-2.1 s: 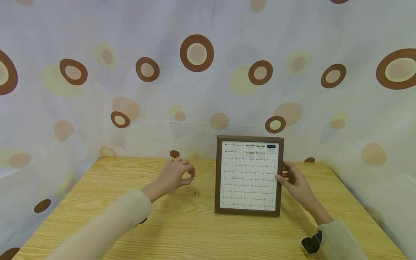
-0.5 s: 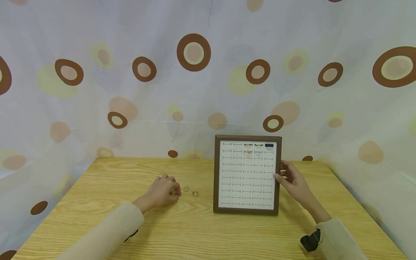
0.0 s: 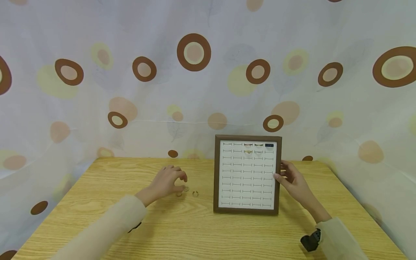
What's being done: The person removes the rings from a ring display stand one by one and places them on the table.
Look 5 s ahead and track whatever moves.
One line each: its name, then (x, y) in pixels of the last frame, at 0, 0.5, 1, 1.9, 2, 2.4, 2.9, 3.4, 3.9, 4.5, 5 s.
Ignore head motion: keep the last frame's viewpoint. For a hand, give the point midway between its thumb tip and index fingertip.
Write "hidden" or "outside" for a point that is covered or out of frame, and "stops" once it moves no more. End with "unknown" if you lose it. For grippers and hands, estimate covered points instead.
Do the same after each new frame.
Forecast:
left hand: (192, 183) (207, 168) (225, 163) (249, 153) (250, 152) stops

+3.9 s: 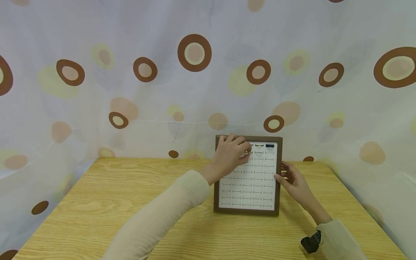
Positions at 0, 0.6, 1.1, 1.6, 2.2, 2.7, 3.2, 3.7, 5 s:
gold ring: (249, 152) (249, 152) (249, 152) (239, 157) (207, 167) (193, 186) (188, 196) stops
left hand: (253, 152) (252, 152) (252, 151) (241, 156) (211, 167) (197, 185) (194, 195) (193, 197) (216, 171)

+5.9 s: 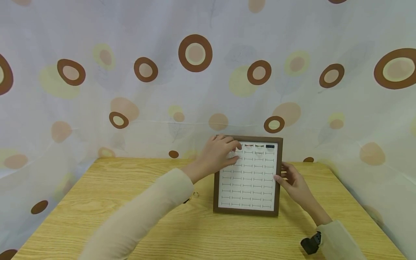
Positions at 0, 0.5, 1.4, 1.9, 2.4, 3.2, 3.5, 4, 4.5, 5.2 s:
dark metal ring: (249, 146) (249, 146) (249, 145) (249, 145) (249, 145) (249, 145) (248, 146) (235, 149) (212, 155) (184, 177)
left hand: (243, 153) (251, 146) (252, 145) (251, 145) (251, 145) (251, 145) (249, 146) (236, 150) (215, 156) (190, 178)

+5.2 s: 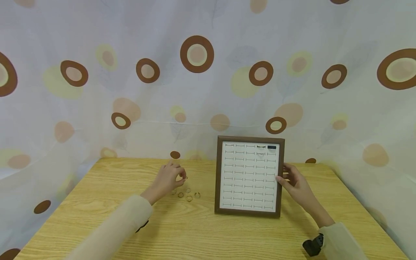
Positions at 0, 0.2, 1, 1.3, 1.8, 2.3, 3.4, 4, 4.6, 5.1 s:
dark metal ring: (186, 178) (183, 183) (181, 187) stops
left hand: (191, 178) (189, 182) (188, 186) (188, 186) (196, 177) (211, 166) (252, 161) (260, 153) stops

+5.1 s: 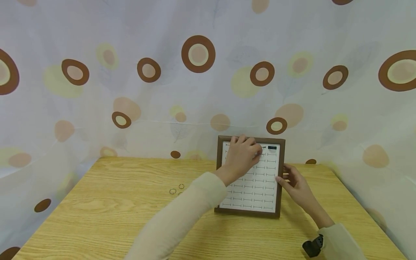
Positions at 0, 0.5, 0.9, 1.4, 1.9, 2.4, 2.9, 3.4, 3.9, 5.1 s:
thin silver ring: (261, 154) (262, 154) (263, 154) (254, 160) (223, 165) (194, 182) (180, 194) (179, 200) stops
left hand: (263, 152) (263, 153) (264, 153) (255, 159) (226, 165) (198, 181) (187, 193) (185, 198) (184, 200) (223, 175)

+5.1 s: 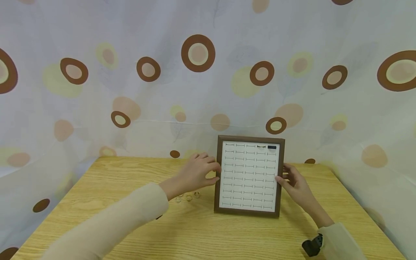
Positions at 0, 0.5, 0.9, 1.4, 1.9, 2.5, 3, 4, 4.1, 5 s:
left hand: (223, 174) (244, 164) (254, 156) (260, 148) stops

